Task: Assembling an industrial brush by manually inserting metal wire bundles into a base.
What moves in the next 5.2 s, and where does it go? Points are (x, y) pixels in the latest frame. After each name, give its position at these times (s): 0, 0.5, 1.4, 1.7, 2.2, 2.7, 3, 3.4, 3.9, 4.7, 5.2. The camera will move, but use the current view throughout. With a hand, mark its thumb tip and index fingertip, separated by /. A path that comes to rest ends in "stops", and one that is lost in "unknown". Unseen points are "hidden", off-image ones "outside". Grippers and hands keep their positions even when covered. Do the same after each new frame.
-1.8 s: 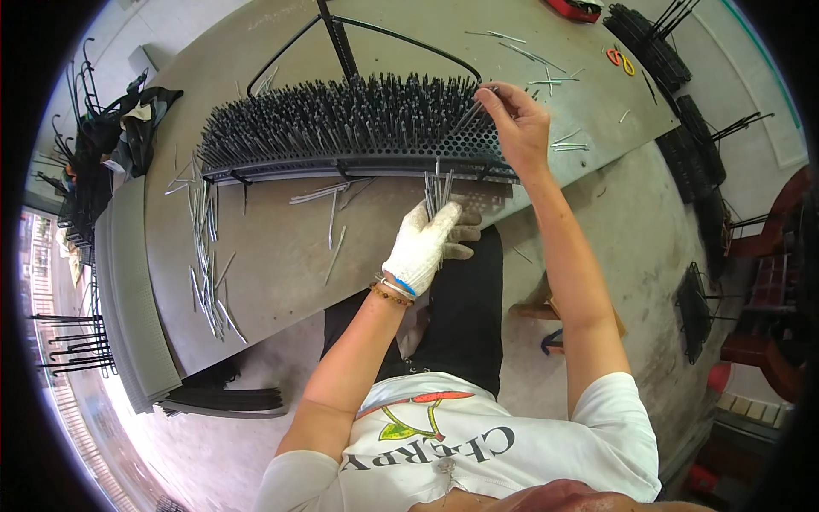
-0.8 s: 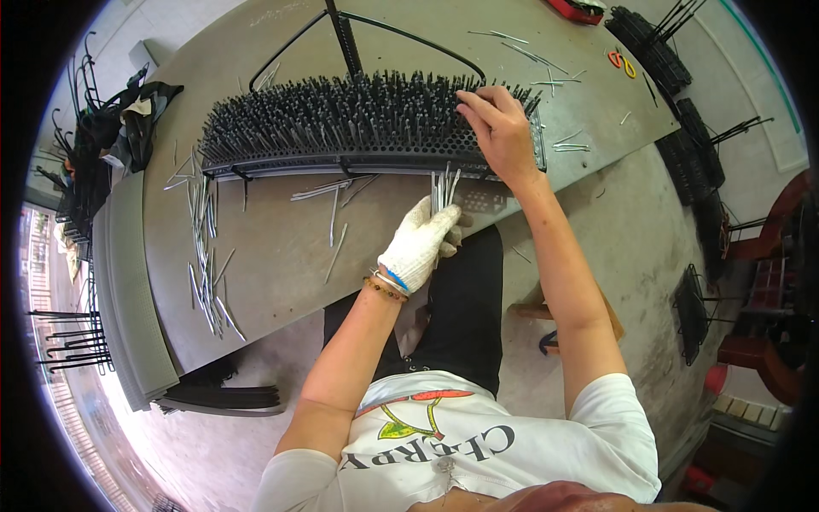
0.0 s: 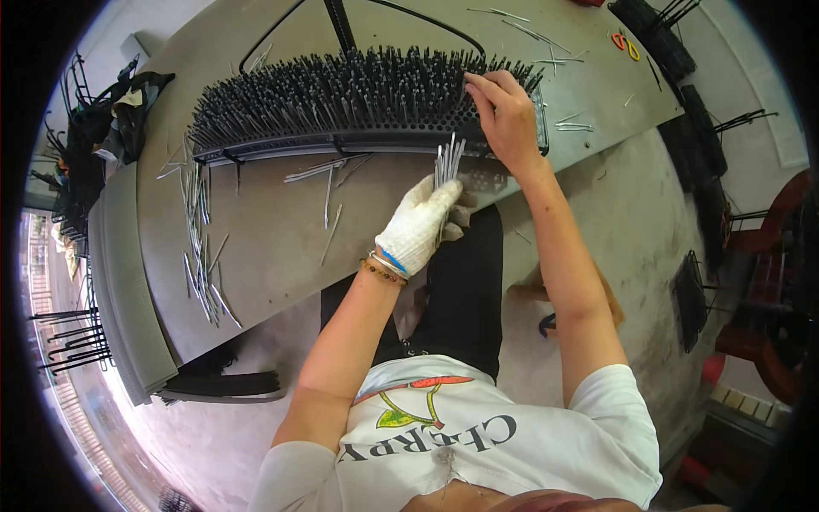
small bundle of metal wires: (448, 166) (446, 160) (428, 159) (430, 161) (448, 165) (456, 163) (458, 166) (453, 167) (457, 173) (456, 157) (469, 172)
few metal wires: hidden hidden hidden hidden (467, 161) (494, 85) (490, 87) hidden hidden hidden hidden
few metal wires: hidden hidden hidden hidden hidden hidden hidden hidden hidden (501, 159) (519, 85)
left hand: (458, 184)/(462, 189) (459, 178)/(463, 184) (439, 176)/(449, 175) (440, 180)/(453, 179) (459, 180)/(467, 185) (469, 163)/(478, 170) (466, 172)/(472, 175) (461, 175)/(465, 175) (470, 185)/(472, 181) (472, 167)/(476, 167) (481, 185)/(486, 184)
right hand: (472, 89)/(470, 75) (475, 90)/(483, 83) (473, 76)/(484, 71) (469, 93)/(479, 87) (471, 146)/(468, 155) (506, 72)/(509, 64) (499, 74)/(503, 67) (492, 78)/(496, 69) (483, 89)/(483, 74) (518, 130)/(508, 131) (532, 68)/(531, 65)

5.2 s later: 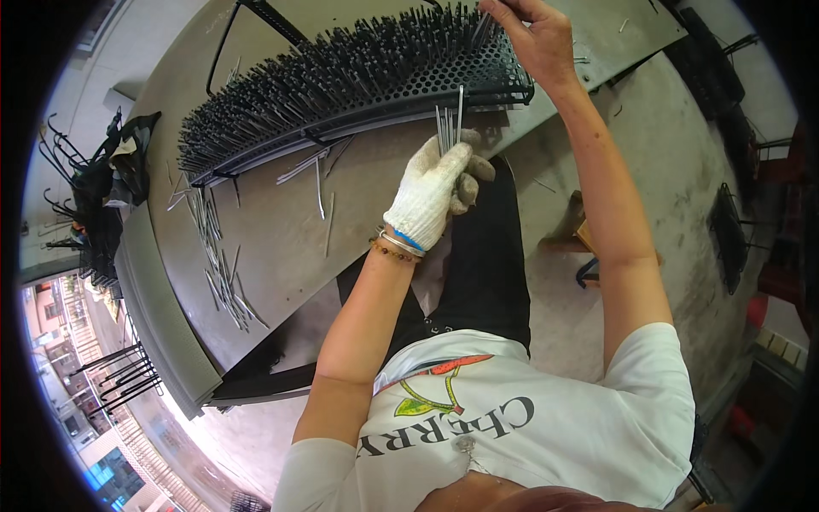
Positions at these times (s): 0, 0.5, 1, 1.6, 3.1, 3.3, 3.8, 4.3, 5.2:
small bundle of metal wires: (448, 133) (455, 135) (453, 133) (454, 116) (479, 107) (473, 99) (475, 98) (474, 101) (497, 93)
left hand: (463, 144)/(471, 141) (468, 150)/(479, 148) (468, 145)/(479, 144) (470, 126)/(484, 136) (492, 135)/(501, 131) (489, 125)/(498, 122) (491, 117)/(502, 115) (489, 120)/(496, 120) (498, 116)/(512, 120)
right hand: (490, 6)/(490, 3) (474, 19)/(473, 9) (467, 32)/(460, 17) (525, 37)/(529, 20) (480, 27)/(477, 12) (494, 48)/(488, 48) outside (494, 7)/outside (495, 81)/(486, 82)

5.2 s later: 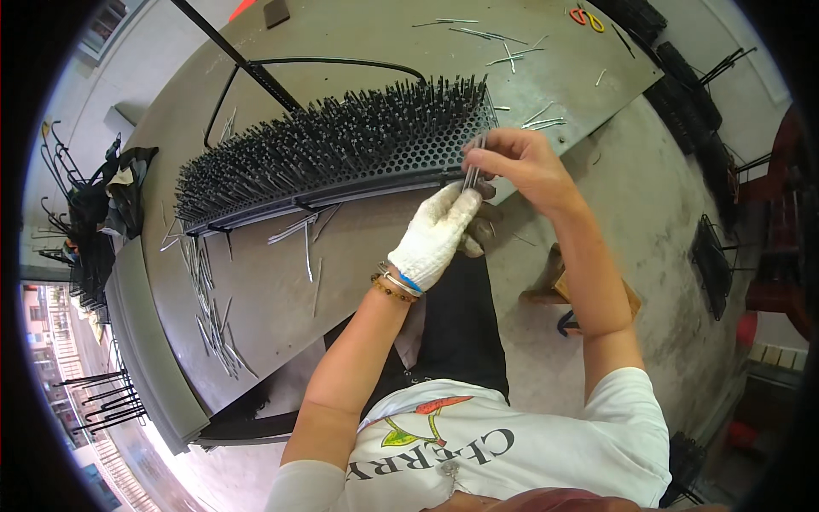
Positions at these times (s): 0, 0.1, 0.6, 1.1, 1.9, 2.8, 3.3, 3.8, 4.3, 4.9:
large bundle of metal wires: (206, 301) (206, 301) (206, 301) (206, 301) (206, 301) (206, 301) (206, 301) (206, 301) (200, 273) (211, 266)
single metal wire: (316, 287) (316, 287) (316, 287) (316, 287) (316, 287) (324, 280) (320, 265) stops
few metal wires: hidden hidden hidden hidden (451, 201) (465, 89) hidden hidden hidden hidden
left hand: (474, 192)/(488, 193) (479, 195)/(489, 193) (395, 232)/(396, 220) (394, 233)/(394, 223) (421, 205)/(426, 198) (296, 259)/(279, 256) (306, 291)/(287, 265) (263, 277)/(254, 262) (228, 276)/(186, 287) (210, 252)/(199, 249)
right hand: (472, 158)/(464, 157) (486, 148)/(476, 148) (494, 79)/(494, 69) (494, 75)/(494, 65) (460, 184)/(455, 180) (469, 81)/(469, 69) (481, 78)/(480, 68) (488, 82)/(487, 63) (493, 77)/(488, 68) (490, 93)/(484, 78)

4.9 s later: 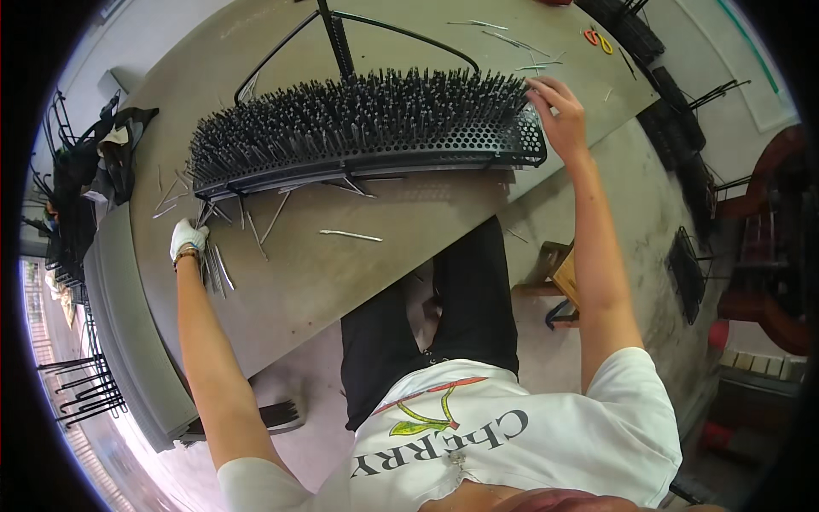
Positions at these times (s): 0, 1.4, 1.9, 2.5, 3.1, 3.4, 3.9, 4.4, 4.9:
large bundle of metal wires: (205, 243) (215, 269) (253, 275) (273, 271) (248, 257) (263, 275) (246, 272) (246, 272) (245, 263)
left hand: (205, 228)/(192, 225) (241, 257)/(202, 268) (266, 262)/(251, 251) (219, 292)/(203, 289) (225, 275)/(226, 266) (237, 280)/(219, 289) (239, 330)/(206, 345) (188, 273)/(168, 270) (269, 282)/(212, 279)
right hand: (531, 94)/(528, 80) (524, 194)/(518, 185) (526, 220)/(522, 212) (356, 220)/(370, 188) (251, 270)/(255, 248) (288, 296)/(291, 272) (242, 231)/(239, 213) (243, 237)/(241, 215) (223, 230)/(221, 215)

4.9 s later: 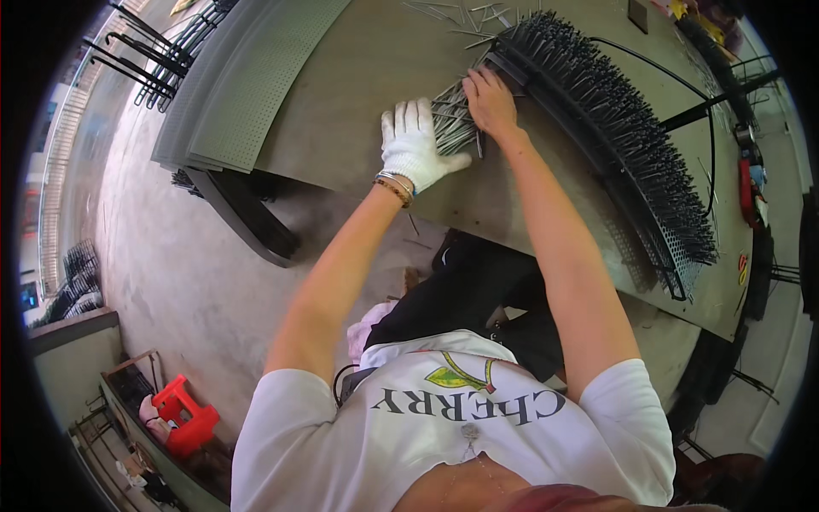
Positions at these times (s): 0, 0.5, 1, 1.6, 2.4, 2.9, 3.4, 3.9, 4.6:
large bundle of metal wires: (453, 120) (433, 107) (425, 101) (432, 93) (444, 88) (400, 64) (431, 91) (568, 181) (630, 283)
left hand: (462, 156)/(422, 98) (444, 128)/(405, 76) (436, 127)/(405, 82) (440, 118)/(410, 82) (425, 112)/(414, 106) (411, 57)/(417, 63) (455, 101)/(446, 92) (583, 215)/(576, 205) (640, 310)/(631, 304)
right hand: (468, 81)/(474, 72) (488, 95)/(488, 85) (428, 84)/(427, 77) (444, 115)/(433, 106) (537, 226)/(525, 219) (551, 248)/(541, 241) (546, 260)/(538, 251) (680, 320)/(680, 310) (676, 279)/(667, 274)

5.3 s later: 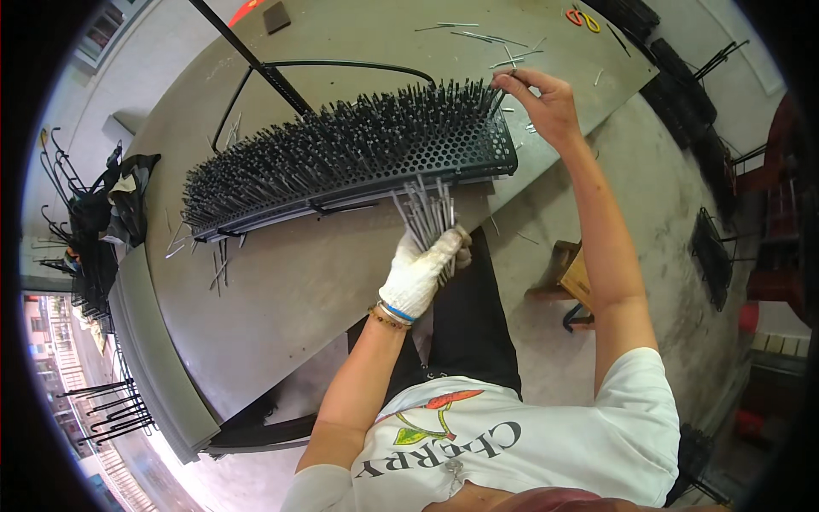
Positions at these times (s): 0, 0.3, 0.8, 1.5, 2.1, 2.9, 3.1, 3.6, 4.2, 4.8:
large bundle of metal wires: (430, 227) (372, 236) (399, 231) (362, 223) (397, 250) (415, 246) (413, 244) (404, 243) (408, 250) (406, 222)
few metal wires: hidden hidden hidden hidden hidden hidden hidden (460, 192) (476, 110) hidden
left hand: (454, 233)/(454, 227) (390, 234)/(381, 216) (419, 233)/(419, 226) (379, 224)/(372, 210) (412, 253)/(417, 256) (437, 248)/(447, 244) (438, 248)/(446, 245) (431, 242)/(437, 240) (434, 251)/(439, 250) (431, 225)/(433, 223)
right hand: (505, 81)/(500, 75) (496, 93)/(491, 84) (494, 105)/(493, 89) (509, 94)/(510, 81) (503, 91)/(504, 79) (495, 99)/(494, 85) (481, 131)/(477, 113) (469, 167)/(461, 161) (482, 96)/(482, 83) (445, 178)/(437, 171)

